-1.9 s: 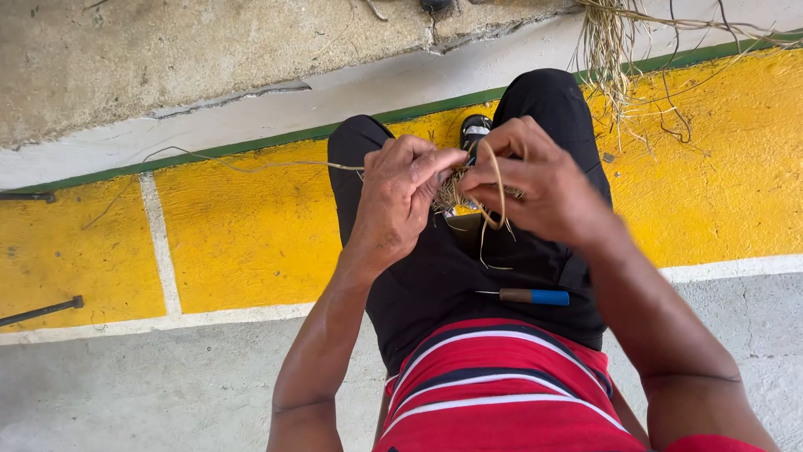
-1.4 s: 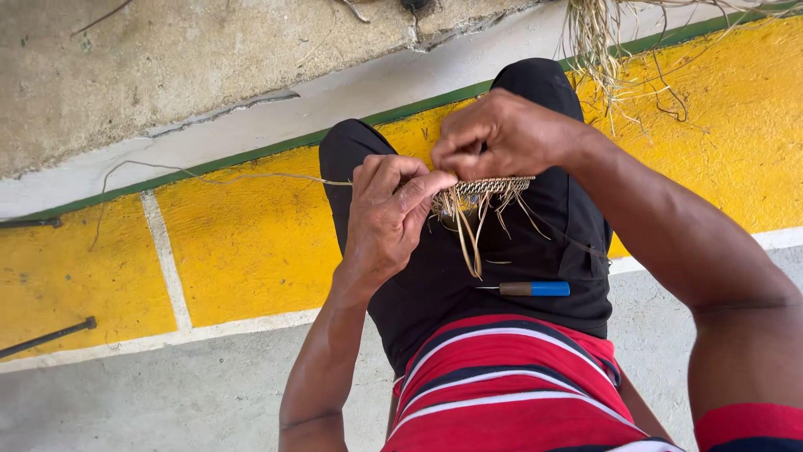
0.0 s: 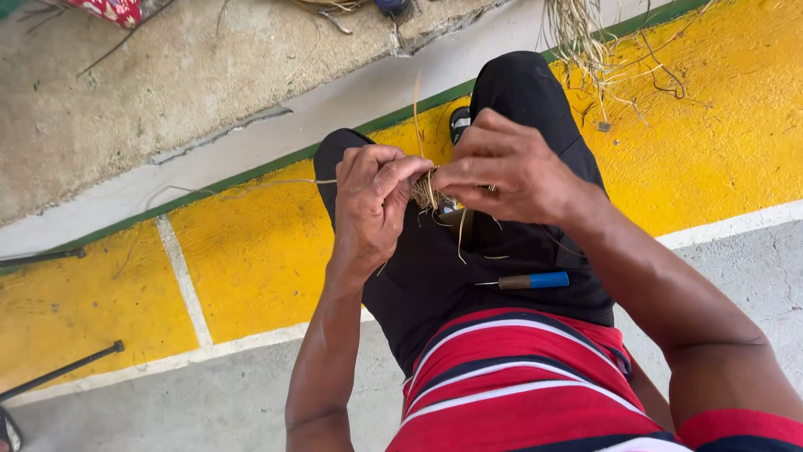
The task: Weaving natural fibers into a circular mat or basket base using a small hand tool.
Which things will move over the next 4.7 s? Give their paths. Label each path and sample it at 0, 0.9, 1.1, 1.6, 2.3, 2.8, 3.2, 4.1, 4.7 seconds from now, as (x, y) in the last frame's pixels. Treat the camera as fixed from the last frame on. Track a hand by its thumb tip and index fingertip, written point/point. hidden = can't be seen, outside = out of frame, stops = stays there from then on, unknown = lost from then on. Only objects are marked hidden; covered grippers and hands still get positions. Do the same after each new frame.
round woven fiber mat: (429, 191) (442, 177) (443, 178) (439, 183) (443, 190) (436, 185) (432, 187) (443, 193) (444, 198)
pale weaving fiber strand: (418, 132) (423, 131) (429, 103) (410, 83) (421, 95) (395, 96) (419, 91) (419, 111) (420, 150)
left hand: (414, 177)/(427, 162) (413, 175)/(426, 160) (421, 176)/(434, 163) (420, 172)/(416, 151) (435, 180)/(425, 170) (427, 170)/(417, 161) (428, 168)/(421, 157) (428, 190)/(437, 168) (424, 206)/(440, 179)
right hand: (447, 194)/(442, 184) (416, 96)/(449, 116) (432, 14)/(447, 37) (436, 131)/(444, 139) (438, 154)/(446, 166) (466, 159)/(468, 156) (440, 173)/(448, 162) (420, 132)/(433, 149) (409, 112)/(435, 114)

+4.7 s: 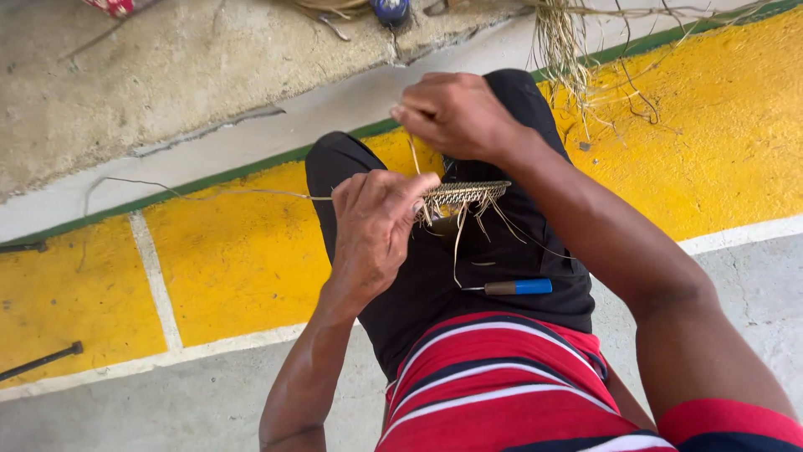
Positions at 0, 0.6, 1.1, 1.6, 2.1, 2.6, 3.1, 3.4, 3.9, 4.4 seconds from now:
round woven fiber mat: (437, 198) (424, 213) (423, 212) (419, 205) (424, 198) (428, 198) (426, 199) (425, 199) (428, 210) (425, 204)
pale weaving fiber strand: (413, 149) (412, 107) (425, 123) (424, 121) (452, 144) (498, 133) (494, 134) (494, 131) (514, 223) (434, 141)
left hand: (417, 205)/(434, 179) (429, 257)/(418, 231) (429, 253)/(414, 241) (434, 229)/(435, 213) (410, 210)/(437, 175) (413, 204)/(441, 167) (411, 203)/(440, 167) (413, 201)/(439, 168) (416, 220)/(444, 186) (418, 200)/(428, 177)
right hand: (403, 110)/(429, 114) (490, 231)/(480, 216) (464, 239)/(470, 225) (464, 185)/(464, 182) (586, 193)/(585, 187) (466, 200)/(468, 199) (457, 197)/(462, 193) (456, 192)/(460, 186) (451, 192)/(432, 175) (436, 89)/(424, 84)

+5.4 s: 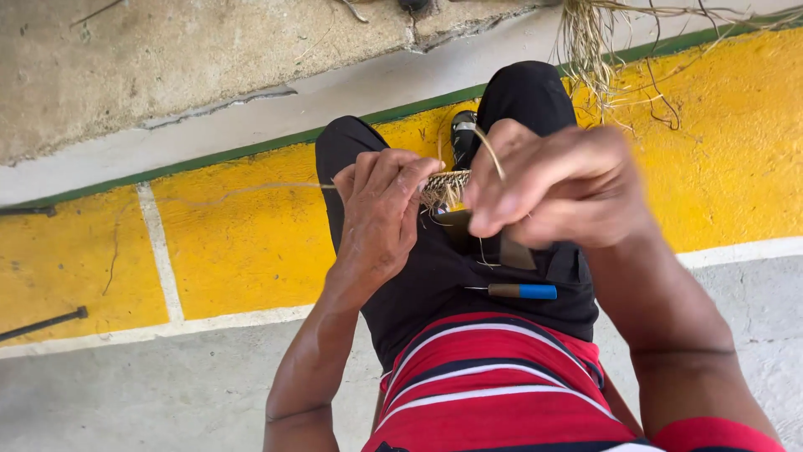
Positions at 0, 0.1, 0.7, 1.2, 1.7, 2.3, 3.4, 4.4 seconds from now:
pale weaving fiber strand: (483, 138) (455, 91) (487, 146) (494, 162) (492, 157) (486, 237) (429, 95) (490, 126)
left hand: (420, 189)/(438, 165) (425, 189)/(439, 162) (426, 184)/(442, 157) (426, 184)/(445, 154) (430, 185)/(447, 156) (436, 201)/(454, 181) (439, 171)/(439, 163) (427, 177)/(440, 145)
right hand: (525, 228)/(513, 214) (465, 181)/(483, 159) (465, 184)/(467, 178) (466, 180)/(462, 171) (464, 185)/(457, 171) (451, 184)/(438, 175) outside (463, 178)/(462, 170)

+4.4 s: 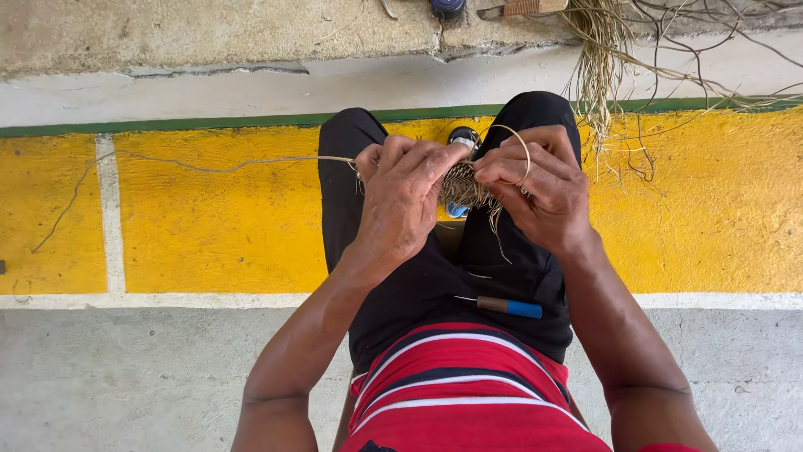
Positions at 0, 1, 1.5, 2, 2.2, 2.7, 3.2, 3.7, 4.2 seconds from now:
pale weaving fiber strand: (517, 136) (475, 215) (446, 145) (464, 125) (496, 124) (508, 147) (499, 156) (461, 224) (445, 150)
left hand: (444, 175)/(466, 145) (446, 189)/(474, 164) (450, 175)/(452, 166) (454, 183)/(449, 156) (454, 184)/(461, 155) (450, 185)/(460, 148) (447, 187)/(460, 150) (449, 199)/(461, 162) (454, 192)/(466, 163)
right hand: (480, 182)/(483, 174) (470, 160)/(456, 152) (438, 109)/(471, 125) (469, 3)/(463, 23) (518, 149)/(513, 133) (470, 190)/(476, 178) (464, 179)/(472, 170) (465, 179)/(447, 168) (463, 139)/(450, 137)

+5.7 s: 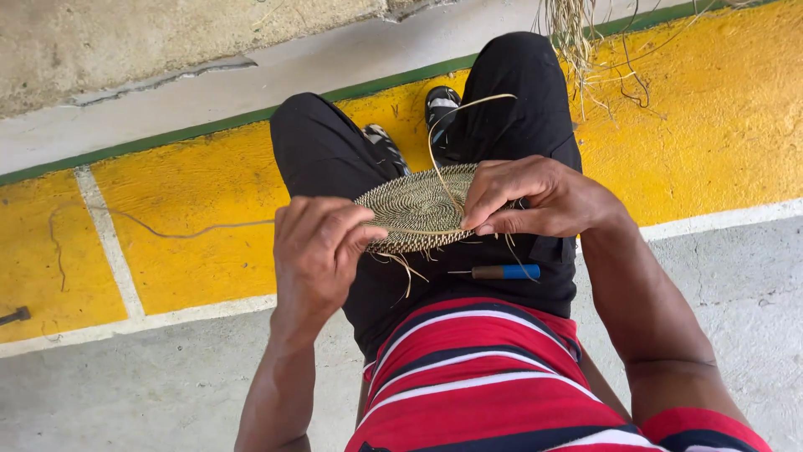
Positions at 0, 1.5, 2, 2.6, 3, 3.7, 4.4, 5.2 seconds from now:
round woven fiber mat: (427, 207) (418, 190) (411, 186) (413, 185) (414, 185) (423, 181) (417, 177) (409, 182)
pale weaving fiber strand: (439, 122) (443, 150) (475, 124) (477, 128) (468, 157) (423, 98) (455, 141) (454, 133)
left hand: (387, 229)/(370, 212) (427, 191)/(425, 166) (414, 180)/(434, 147) (417, 177)/(436, 139) (417, 180)/(438, 145) (422, 186)/(425, 153) (416, 185)/(414, 155) (416, 187)/(424, 150)
right hand: (489, 235)/(473, 225) (448, 130)/(441, 134) (466, 181)/(477, 153) (454, 169)/(464, 162) (447, 181)/(446, 169) (446, 74)/(428, 43) (488, 111)/(473, 122) (443, 165)/(450, 155)

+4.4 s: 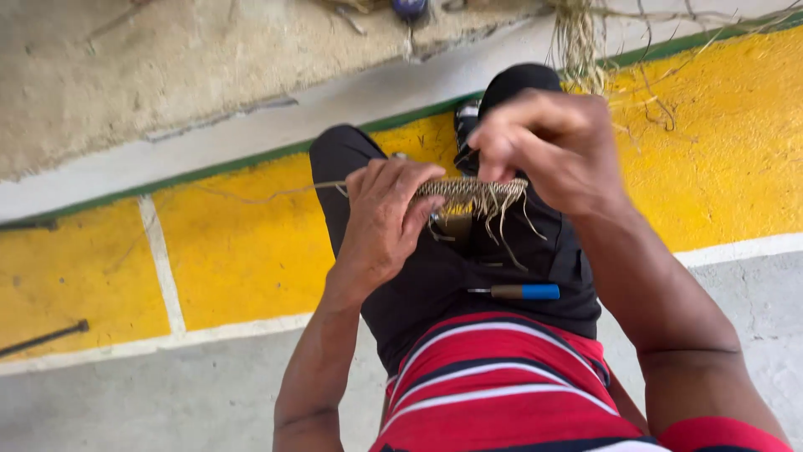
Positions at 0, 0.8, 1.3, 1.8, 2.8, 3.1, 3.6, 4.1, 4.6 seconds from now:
round woven fiber mat: (442, 192) (435, 197) (435, 203) (441, 206) (436, 194) (434, 198) (433, 198) (433, 197) (430, 204)
pale weaving fiber strand: (474, 157) (474, 152) (470, 217) (440, 148) (454, 180) (463, 166) (464, 166) (470, 161) (465, 185)
left hand: (441, 199)/(439, 172) (441, 202)/(448, 168) (443, 210)/(452, 181) (443, 217)/(439, 185) (447, 202)/(442, 171) (450, 202)/(446, 173) stops
right hand: (503, 130)/(490, 140) (465, 181)/(471, 171) (479, 216)/(462, 198) (453, 114)/(442, 108) (469, 234)/(465, 204) (466, 199)/(470, 182) (462, 187)/(472, 176) (469, 182)/(479, 174) (455, 202)/(459, 194)

